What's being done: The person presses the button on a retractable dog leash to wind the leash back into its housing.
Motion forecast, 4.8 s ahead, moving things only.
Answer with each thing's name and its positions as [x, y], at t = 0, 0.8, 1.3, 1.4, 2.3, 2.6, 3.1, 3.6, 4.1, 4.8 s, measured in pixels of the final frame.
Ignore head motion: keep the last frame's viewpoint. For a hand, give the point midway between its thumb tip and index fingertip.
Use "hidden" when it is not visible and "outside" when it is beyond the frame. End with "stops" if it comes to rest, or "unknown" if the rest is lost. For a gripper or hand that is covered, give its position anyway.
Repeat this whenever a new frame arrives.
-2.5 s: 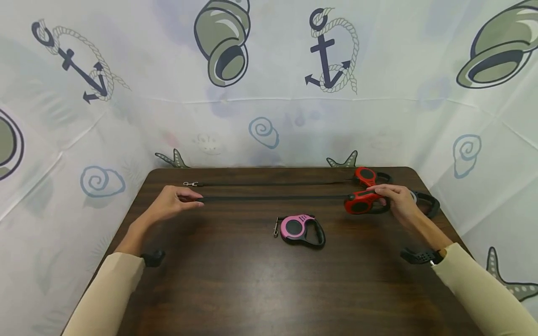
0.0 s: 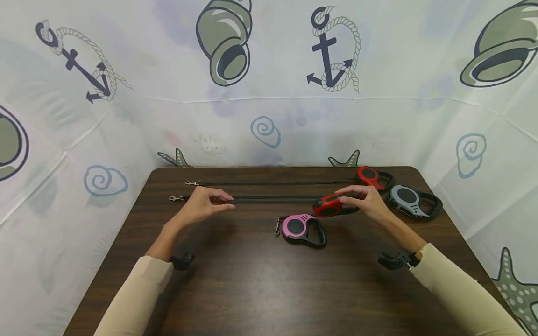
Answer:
red retractable dog leash: [333, 206] [323, 207] [310, 209] [308, 208] [288, 210] [285, 210] [282, 210] [275, 211] [259, 217] [248, 222]
left hand: [227, 205] [237, 206] [242, 207] [244, 207] [254, 211] [257, 211] [255, 210] [251, 210] [240, 215] [227, 219]
right hand: [331, 196] [320, 196] [309, 198] [306, 198] [286, 200] [283, 199] [281, 200] [275, 199] [260, 205] [247, 212]

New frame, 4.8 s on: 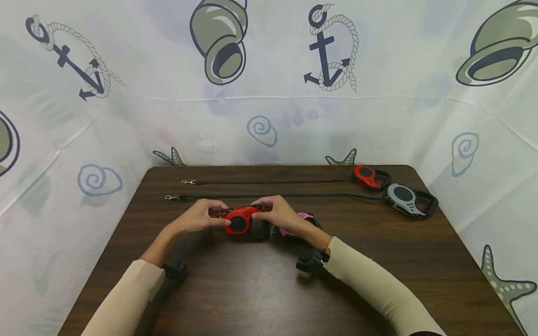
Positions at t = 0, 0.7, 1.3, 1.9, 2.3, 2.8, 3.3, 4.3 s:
left hand: [224, 219] [226, 221] [228, 220] [225, 216] [217, 209] [205, 204] [190, 199] [178, 195]
right hand: [244, 212] [247, 214] [250, 213] [255, 210] [271, 204] [292, 202] [316, 203] [364, 201]

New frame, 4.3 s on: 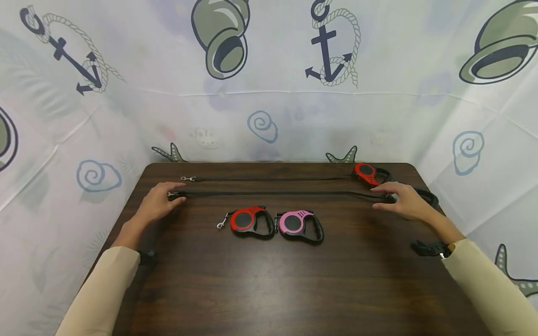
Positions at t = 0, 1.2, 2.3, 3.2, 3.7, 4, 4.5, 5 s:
gray retractable dog leash: [418, 194] [407, 198] [406, 196] [406, 196] [409, 194] [409, 192] [412, 190] [409, 200]
left hand: [178, 192] [177, 195] [177, 198] [175, 199] [174, 197] [172, 195] [166, 192] [159, 193]
right hand: [365, 198] [403, 204] [399, 203] [401, 203] [404, 199] [405, 195] [407, 190] [410, 190]

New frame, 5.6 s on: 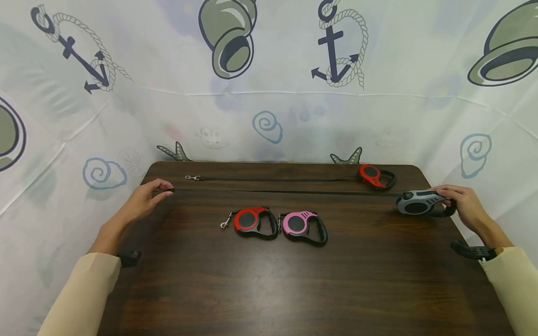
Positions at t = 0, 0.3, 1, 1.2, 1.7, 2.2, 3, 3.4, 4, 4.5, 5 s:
gray retractable dog leash: [423, 203] [424, 202] [423, 201] [422, 201] [416, 201] [410, 201] [398, 202] [392, 200] [381, 199] [371, 198] [362, 198]
left hand: [165, 191] [166, 191] [166, 190] [168, 190] [170, 189] [174, 189] [183, 189] [187, 189] [193, 190] [198, 190] [204, 192]
right hand: [424, 190] [427, 190] [425, 189] [425, 189] [415, 192] [410, 192] [395, 192] [390, 191] [380, 190] [371, 190] [362, 190]

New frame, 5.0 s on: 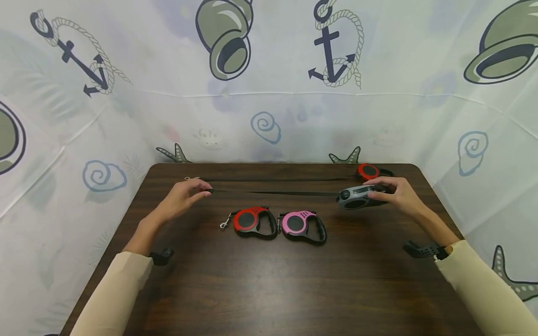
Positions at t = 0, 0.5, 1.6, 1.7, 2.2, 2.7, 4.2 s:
gray retractable dog leash: [360, 197] [351, 198] [334, 199] [333, 199] [326, 199] [320, 198] [302, 202]
left hand: [203, 193] [210, 194] [222, 197] [223, 197] [228, 199] [236, 200] [260, 203]
right hand: [360, 189] [351, 190] [334, 191] [333, 191] [327, 191] [320, 191] [302, 194]

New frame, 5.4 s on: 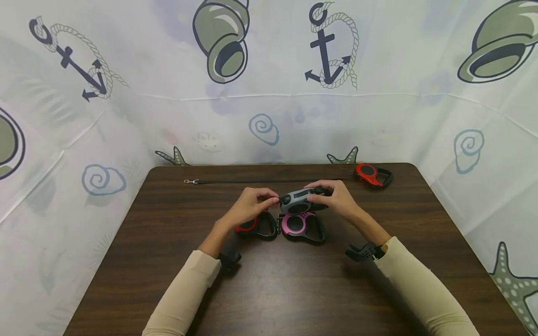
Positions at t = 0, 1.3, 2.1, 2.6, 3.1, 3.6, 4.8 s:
gray retractable dog leash: [301, 202] [333, 206] [354, 218] [357, 221] stops
left hand: [272, 201] [309, 204] [331, 214] [333, 216] [334, 218] [336, 219] [304, 199]
right hand: [299, 193] [331, 194] [349, 205] [353, 207] [353, 212] [353, 214] [364, 186]

